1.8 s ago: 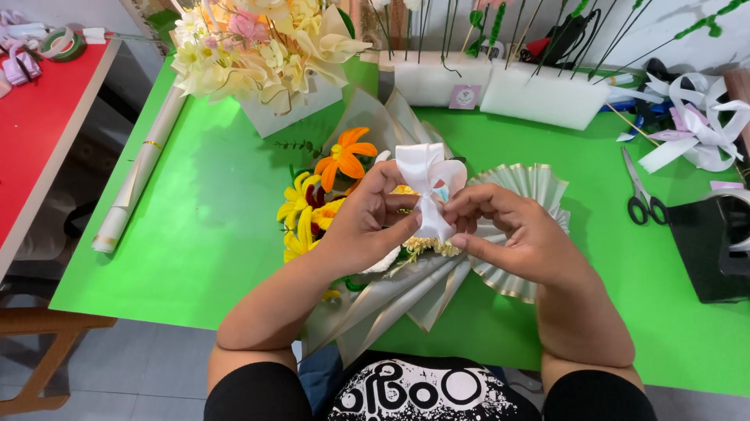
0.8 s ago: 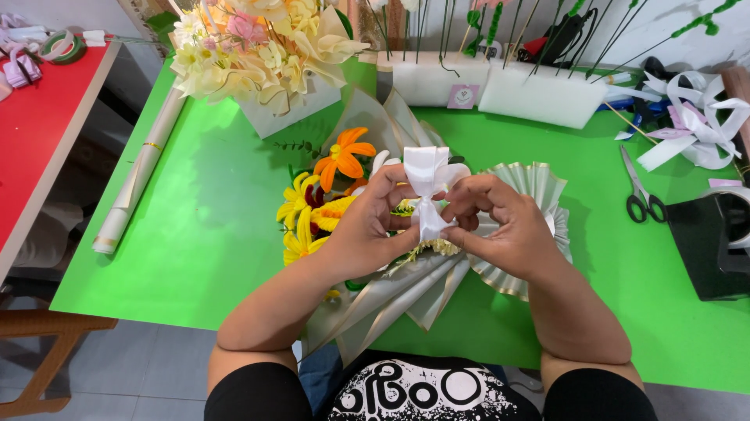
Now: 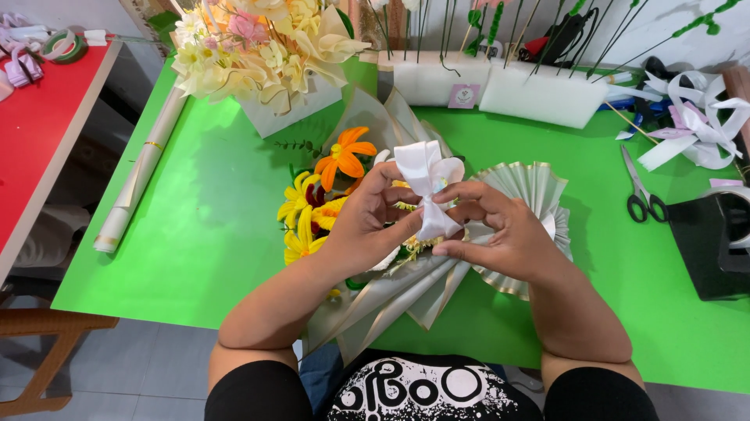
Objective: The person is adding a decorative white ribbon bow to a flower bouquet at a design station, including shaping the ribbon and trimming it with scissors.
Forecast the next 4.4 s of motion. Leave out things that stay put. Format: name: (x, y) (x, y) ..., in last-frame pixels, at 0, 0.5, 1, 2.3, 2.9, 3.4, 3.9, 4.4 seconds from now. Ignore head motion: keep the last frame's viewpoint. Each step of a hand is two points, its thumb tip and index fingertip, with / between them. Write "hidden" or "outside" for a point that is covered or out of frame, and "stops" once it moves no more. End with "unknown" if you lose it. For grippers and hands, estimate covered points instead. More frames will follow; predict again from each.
left hand: (428, 217)/(422, 182) (426, 224)/(419, 185) (435, 230)/(429, 182) (413, 219)/(420, 171) (418, 215)/(425, 172) (422, 201)/(404, 165) (413, 200)/(391, 166) (418, 201)/(394, 163)
right hand: (436, 250)/(437, 200) (469, 238)/(458, 174) (445, 217)/(474, 180) (433, 235)/(442, 220) (452, 226)/(449, 213) (433, 231)/(436, 208) (433, 238)/(445, 225) (429, 240)/(450, 223)

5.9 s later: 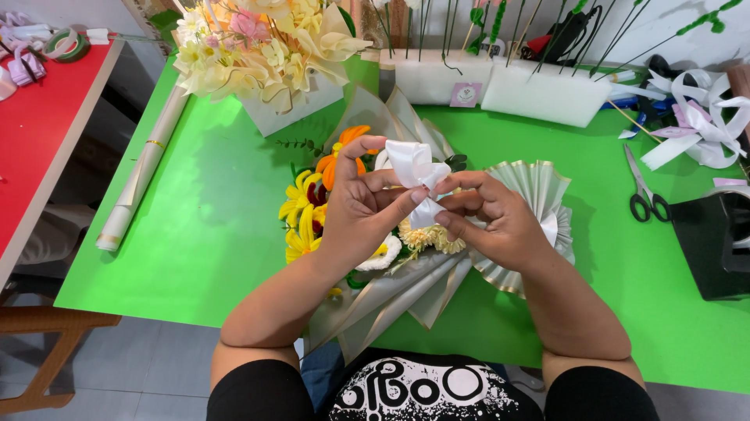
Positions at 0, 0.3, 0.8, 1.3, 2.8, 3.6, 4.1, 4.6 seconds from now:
white satin ribbon bow: (420, 181) (425, 182) (424, 184) (422, 187) (444, 167) (431, 171) stops
left hand: (420, 194)/(385, 143) (425, 197)/(394, 148) (428, 199)/(391, 155) (423, 193)/(387, 158) (439, 210)/(441, 191) (434, 208)/(431, 207) (441, 199)/(435, 191) (430, 201)/(408, 160)
right hand: (434, 221)/(436, 192) (433, 219)/(447, 201) (428, 218)/(451, 214) (429, 231)/(445, 202) (447, 219)/(471, 197) (444, 217)/(466, 199) (443, 214)/(463, 199) (440, 210)/(453, 202)

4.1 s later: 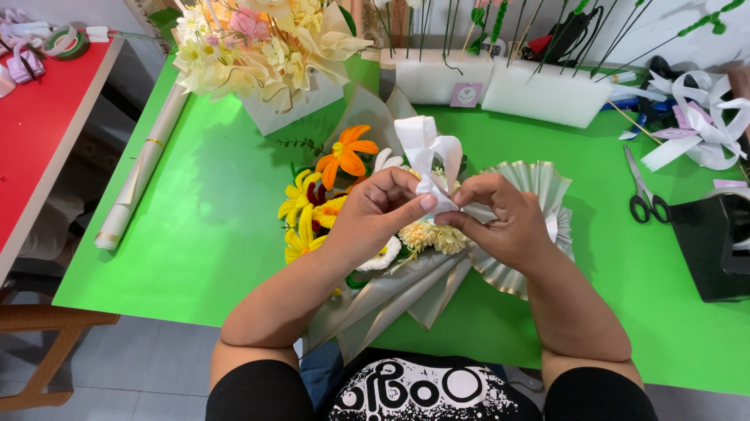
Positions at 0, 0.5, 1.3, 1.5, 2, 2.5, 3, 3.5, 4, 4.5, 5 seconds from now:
white satin ribbon bow: (428, 170) (433, 170) (436, 171) (443, 182) (451, 232) (450, 217) (453, 210) (452, 210) (460, 197) (454, 194) (453, 203)
left hand: (441, 199)/(436, 191) (431, 200)/(408, 159) (433, 203)/(420, 158) (429, 210)/(425, 168) (429, 244)/(454, 209) (436, 225)/(438, 179) (425, 210)/(428, 174) (439, 229)/(441, 178) (443, 232)/(443, 213) (452, 239)/(448, 229) (430, 202)/(426, 175)
right hand: (443, 214)/(463, 199) (440, 210)/(453, 202) (440, 218)/(460, 189) (484, 201)/(506, 172) (456, 240)/(461, 171) (461, 231)/(465, 180) (466, 222)/(471, 178) (473, 217)/(477, 181) (479, 202)/(496, 179) (471, 195)/(495, 182) (471, 205)/(488, 184)

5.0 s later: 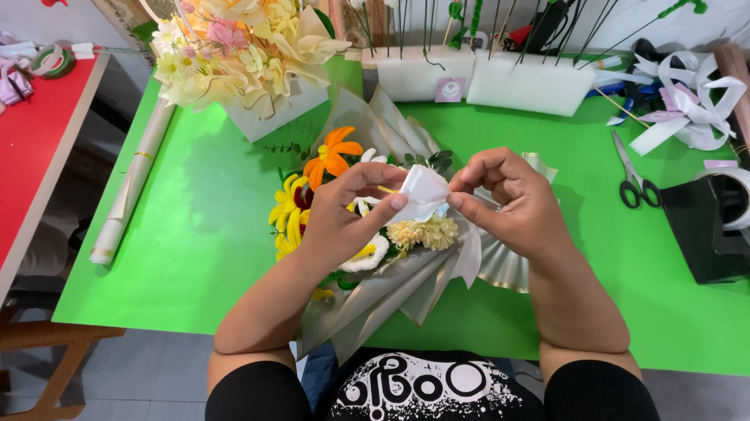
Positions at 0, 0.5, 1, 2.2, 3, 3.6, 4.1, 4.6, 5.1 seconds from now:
white satin ribbon bow: (431, 199) (428, 207) (428, 212) (429, 207) (427, 206) (428, 212) (421, 214) (427, 211) (427, 219)
left hand: (407, 200)/(403, 172) (408, 197)/(409, 191) (411, 200)/(411, 195) (409, 195)/(407, 194) (410, 196)/(414, 171) (408, 198)/(410, 169) (406, 198)/(415, 177) (412, 211)/(417, 178) (413, 200)/(415, 185)
right hand: (450, 200)/(466, 178) (433, 226)/(438, 171) (434, 201)/(436, 192) (435, 221)/(429, 174) (437, 218)/(430, 163) (434, 217)/(427, 191) (426, 218)/(422, 207) (434, 219)/(439, 216) (424, 224)/(429, 220)

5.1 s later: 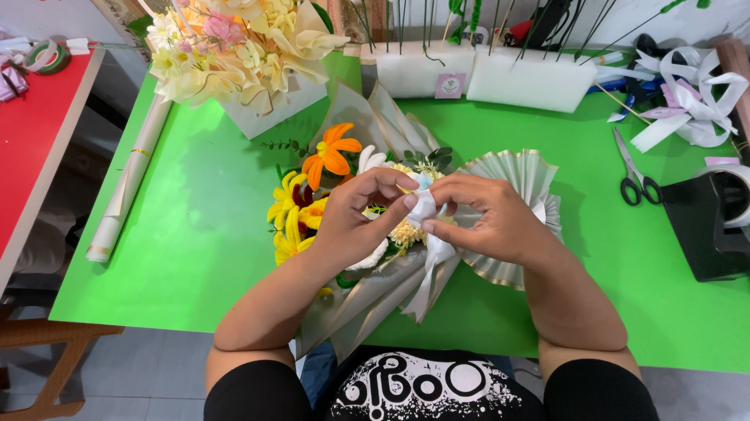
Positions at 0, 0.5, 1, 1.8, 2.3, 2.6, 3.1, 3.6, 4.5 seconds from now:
white satin ribbon bow: (427, 216) (429, 212) (425, 196) (424, 193) (425, 194) (424, 192) (421, 194) stops
left hand: (413, 197)/(415, 183) (418, 200)/(413, 177) (417, 199)/(404, 158) (423, 208)/(407, 156) (421, 208)/(402, 150) (418, 204)/(398, 156) (409, 197)/(391, 157) (407, 196)/(391, 162) (417, 207)/(398, 153)
right hand: (423, 221)/(428, 217) (423, 221)/(427, 214) (427, 211)/(432, 199) (427, 204)/(429, 196) (435, 194)/(437, 191) (430, 203)/(439, 201) (427, 210)/(435, 203) (422, 214)/(428, 207) (417, 206)/(427, 195)

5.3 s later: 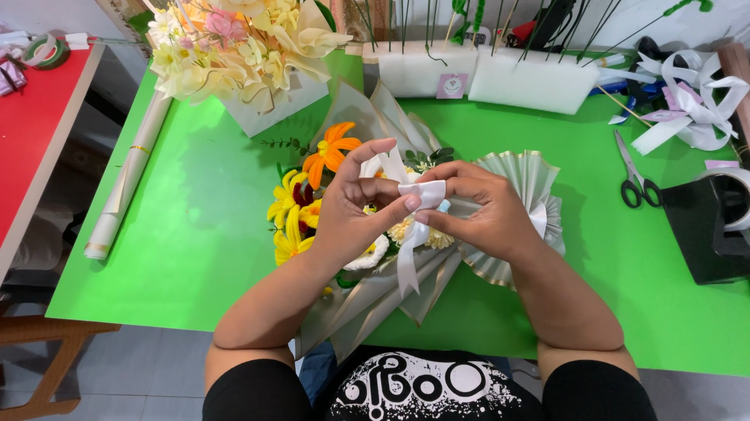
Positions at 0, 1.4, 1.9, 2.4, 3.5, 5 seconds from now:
white satin ribbon bow: (421, 199) (427, 191) (426, 195) (427, 194) (418, 174) (424, 212)
left hand: (419, 203)/(393, 145) (426, 206)/(411, 153) (428, 212)/(412, 156) (431, 215)/(417, 163) (411, 193)/(375, 133) (427, 226)/(432, 191)
right hand: (418, 216)/(428, 208) (428, 200)/(432, 194) (429, 197)/(430, 197) (426, 197)/(431, 194) (440, 205)/(447, 173) (455, 218)/(463, 172)

